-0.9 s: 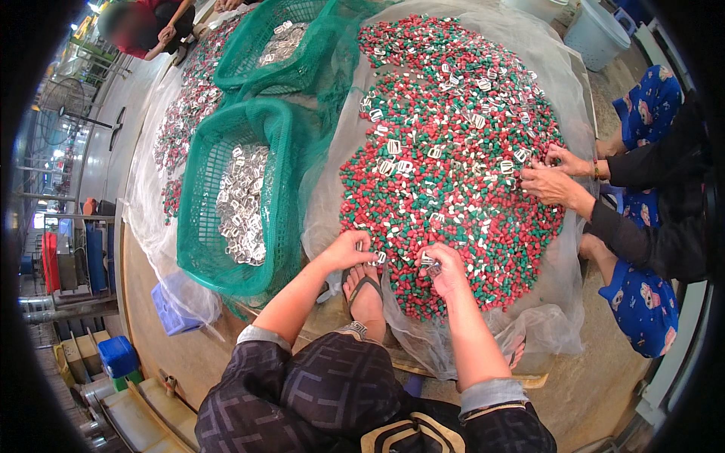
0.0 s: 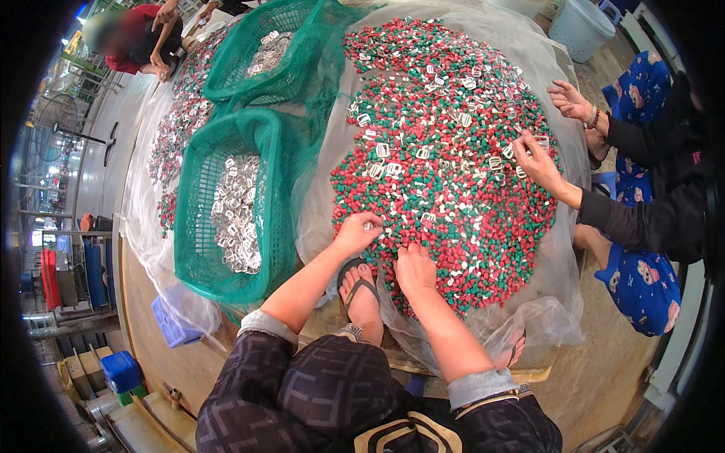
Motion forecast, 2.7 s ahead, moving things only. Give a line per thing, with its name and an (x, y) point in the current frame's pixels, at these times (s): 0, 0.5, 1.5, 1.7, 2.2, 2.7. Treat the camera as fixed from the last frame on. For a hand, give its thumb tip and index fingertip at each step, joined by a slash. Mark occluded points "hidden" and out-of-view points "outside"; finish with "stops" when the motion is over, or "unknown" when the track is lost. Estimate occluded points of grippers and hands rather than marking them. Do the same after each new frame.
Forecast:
bunch of silver metal buckles: (369, 226) (375, 236) (386, 255) (384, 244) (407, 249) (365, 232)
bunch of silver metal buckles: hidden hidden (443, 264) (443, 259) (415, 248) (368, 234)
left hand: (379, 231)/(379, 226) (377, 248)/(385, 238) (390, 258)/(392, 246) (394, 251)/(392, 245) (402, 236)/(410, 233) (354, 217)/(373, 211)
right hand: (403, 258)/(406, 259) (414, 262)/(416, 256) (433, 242)/(433, 249) (436, 243)/(439, 247) (409, 249)/(410, 236) (389, 251)/(397, 210)

